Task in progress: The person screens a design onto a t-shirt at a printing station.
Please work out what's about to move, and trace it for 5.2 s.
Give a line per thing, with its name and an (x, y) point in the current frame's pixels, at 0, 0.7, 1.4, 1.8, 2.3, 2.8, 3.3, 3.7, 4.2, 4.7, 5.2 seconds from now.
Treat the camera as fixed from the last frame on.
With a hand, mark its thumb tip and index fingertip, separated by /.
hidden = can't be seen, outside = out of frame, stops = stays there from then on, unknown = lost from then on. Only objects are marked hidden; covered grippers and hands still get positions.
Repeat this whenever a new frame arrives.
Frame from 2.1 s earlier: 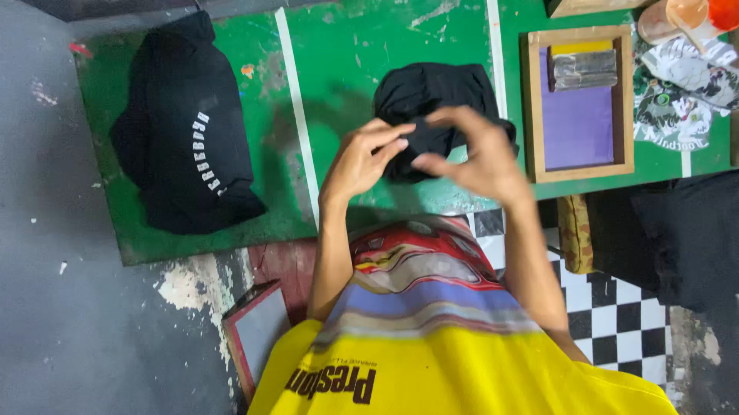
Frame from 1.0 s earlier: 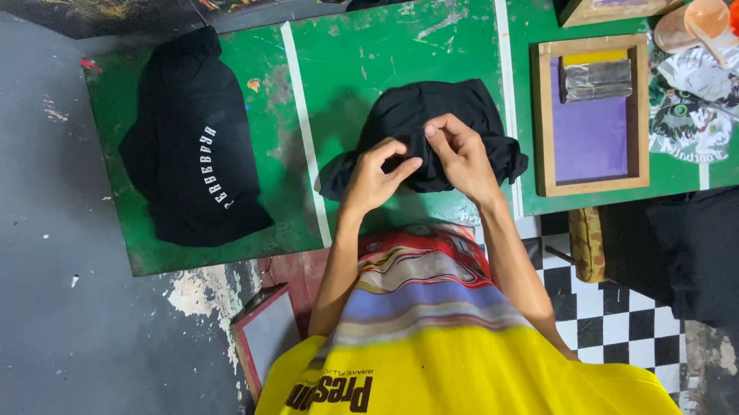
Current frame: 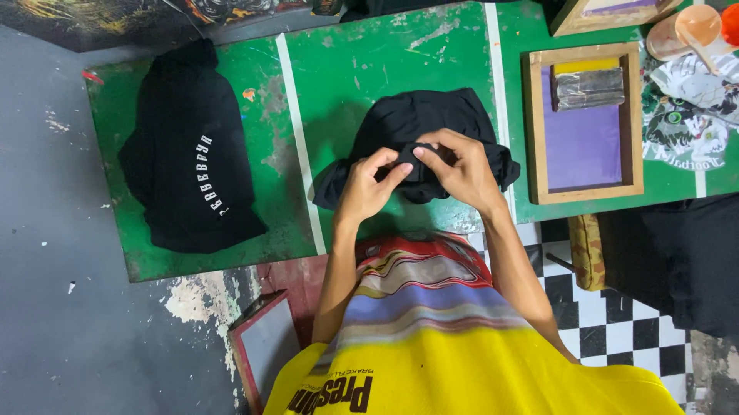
plain black t-shirt: (425, 129) (420, 130) (430, 125) (430, 125) (438, 126) (442, 129) (436, 126) (437, 128) (427, 154) (421, 143) (431, 131)
left hand: (410, 168)/(399, 163) (395, 168)/(393, 163) (402, 174)/(397, 173) (399, 166)/(380, 167) (404, 171)/(399, 170) (401, 172)/(399, 169) (398, 171)/(398, 170) (402, 172)/(395, 172) (386, 166)/(382, 161) (409, 148)/(396, 132) (414, 164)/(394, 147)
right hand: (417, 153)/(420, 145) (459, 110)/(471, 93) (413, 183)/(410, 171) (428, 154)/(428, 146) (401, 177)/(401, 158) (409, 181)/(408, 171) (421, 175)/(425, 170) (414, 173)/(417, 176) (510, 159)/(505, 178) (419, 167)/(412, 109) (442, 177)/(473, 76)

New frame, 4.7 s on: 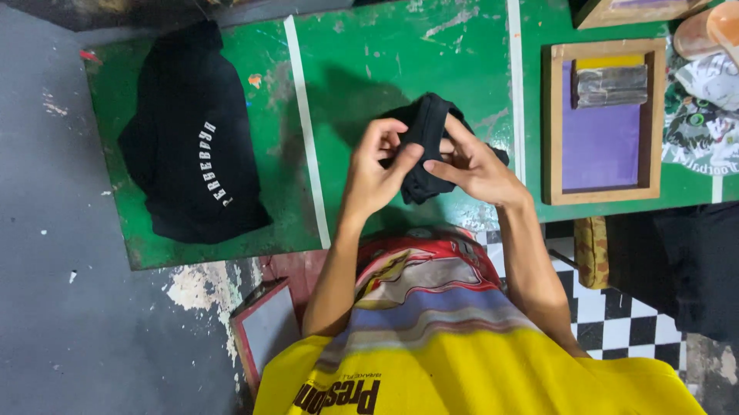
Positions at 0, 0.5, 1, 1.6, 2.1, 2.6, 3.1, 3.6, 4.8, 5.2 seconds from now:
plain black t-shirt: (430, 144) (441, 132) (446, 135) (426, 133) (430, 135) (432, 155) (430, 162) (438, 147) (432, 153) (432, 151)
left hand: (418, 149)/(405, 131) (421, 165)/(402, 146) (393, 134)/(381, 124) (442, 164)/(413, 129) (405, 162)/(404, 147) (397, 191)/(417, 194) (386, 181)/(383, 192) (401, 171)/(386, 189) (379, 163)/(366, 150) (355, 182)/(373, 154)
right hand: (427, 169)/(422, 108) (450, 180)/(488, 77) (489, 114)/(493, 107) (460, 124)/(458, 123) (464, 129)/(470, 119) (501, 152)/(459, 193) (482, 180)/(437, 158) (409, 175)/(415, 151) (470, 161)/(478, 156) (461, 173)/(459, 156)

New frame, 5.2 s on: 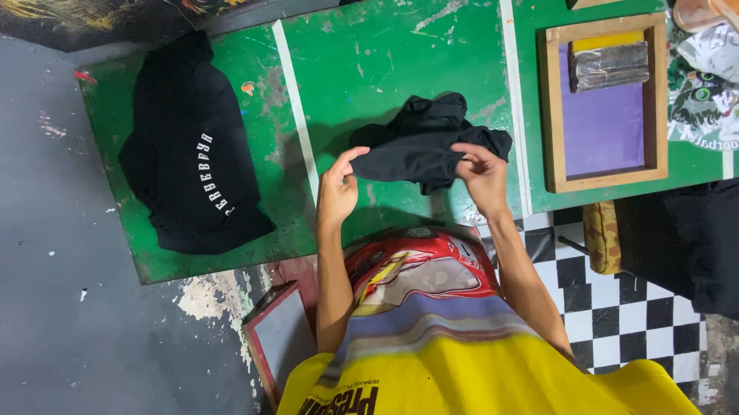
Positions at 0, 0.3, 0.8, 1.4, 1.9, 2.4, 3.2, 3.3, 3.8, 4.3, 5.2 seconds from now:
plain black t-shirt: (425, 144) (428, 150) (426, 144) (424, 142) (420, 147) (418, 150) (436, 139) (436, 142) (435, 133) stops
left hand: (348, 180)/(364, 150) (359, 177)/(362, 165) (374, 172)/(375, 165) (388, 170)/(379, 162) (365, 172)/(362, 159) (374, 182)/(364, 166) (420, 196)/(407, 191) (420, 198)/(411, 194) (409, 182)/(406, 170) (411, 174)/(406, 147) (397, 162)/(402, 152)
right hand: (457, 165)/(454, 148) (415, 213)/(422, 199) (418, 159)/(414, 142) (402, 164)/(413, 141) (416, 167)/(418, 160) (439, 147)/(436, 150) (427, 192)/(424, 185) (429, 193)/(426, 187) (417, 184)/(415, 173) (418, 170)/(417, 167) (460, 154)/(464, 138)

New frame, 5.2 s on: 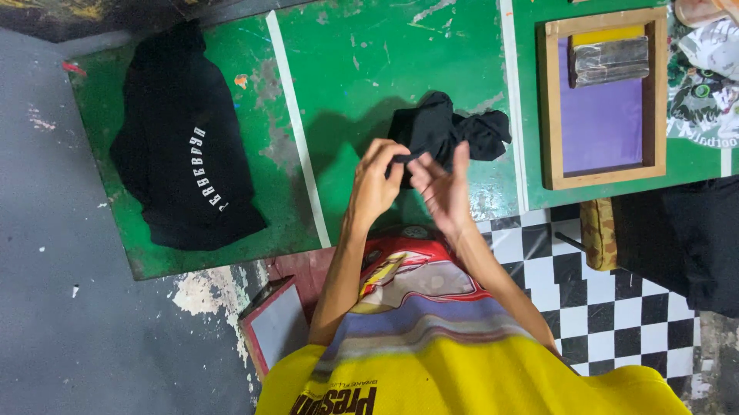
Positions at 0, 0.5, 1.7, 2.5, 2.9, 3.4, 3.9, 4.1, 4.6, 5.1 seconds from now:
plain black t-shirt: (439, 133) (435, 134) (439, 147) (445, 197) (455, 248) (515, 232) (473, 223) (467, 220) (471, 220) (464, 156)
left hand: (399, 160)/(404, 150) (404, 180)/(411, 150) (401, 185)/(388, 166) (415, 217)/(406, 194) (441, 241)/(430, 227) (430, 263)/(424, 248) (369, 250)/(363, 235) (352, 248)/(342, 235) (351, 246)/(342, 238) (305, 116)/(280, 108)
right hand: (462, 152)/(465, 137) (428, 161)/(449, 129) (445, 129)/(459, 100) (438, 216)/(440, 199) (470, 248)/(461, 243) (571, 223)/(587, 225) (571, 209)/(572, 195) (577, 205)/(572, 190) (591, 192)/(591, 187) (622, 22)/(639, 13)

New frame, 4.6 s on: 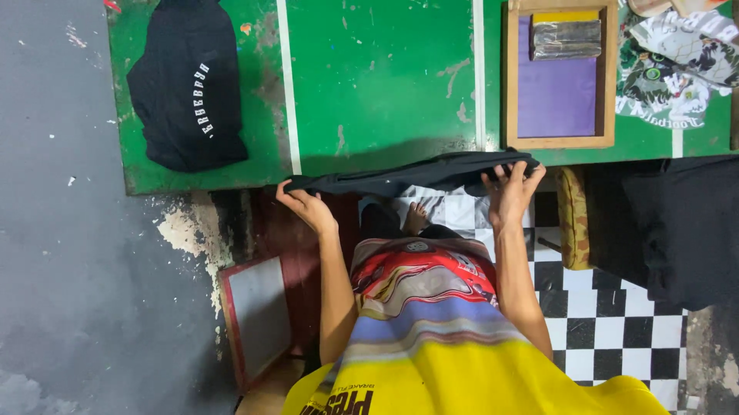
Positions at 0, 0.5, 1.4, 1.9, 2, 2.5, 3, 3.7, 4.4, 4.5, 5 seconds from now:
plain black t-shirt: (410, 176) (401, 105) (395, 77) (393, 50) (385, 54) (383, 77) (396, 83) (382, 96) (371, 91) (367, 91) (377, 79)
left hand: (297, 190)/(290, 181) (254, 42)/(232, 30) (348, 17)/outside (326, 43)/(307, 19) (310, 100)/(289, 84) (299, 160)/(294, 162) (303, 163)/(292, 158) (314, 151)/(306, 152) (310, 145)/(307, 151) (310, 148)/(306, 152) (318, 151)/(315, 155)
right hand: (521, 160)/(525, 159) outside (418, 16)/outside (460, 38)/(483, 18) (471, 92)/(494, 76) (478, 151)/(491, 148) (490, 162)/(506, 144) (358, 79)/(362, 71) (312, 4)/(318, 1) (309, 4)/outside outside

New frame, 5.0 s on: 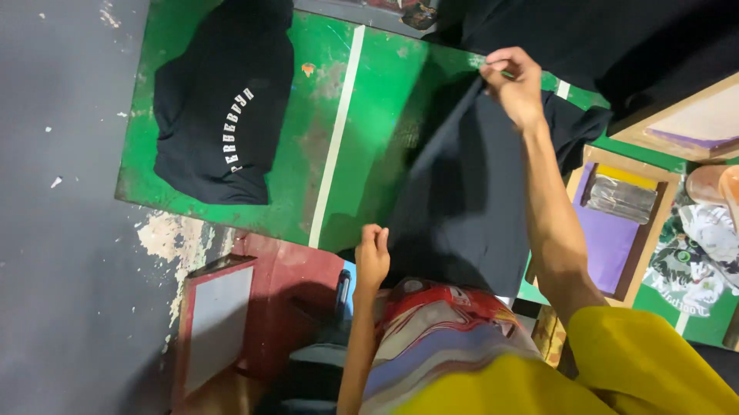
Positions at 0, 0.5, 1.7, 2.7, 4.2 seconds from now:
plain black t-shirt: (473, 190) (461, 186) (458, 145) (450, 154) (492, 174)
left hand: (384, 230)/(379, 230) (356, 212)/(344, 205) (367, 205)/(357, 202) (350, 207)/(344, 211) (545, 100)/(547, 84)
right hand: (483, 68)/(489, 61) (425, 75)/(434, 56) (502, 192)/(525, 181) (412, 206)/(422, 194) (510, 281)/(515, 284)

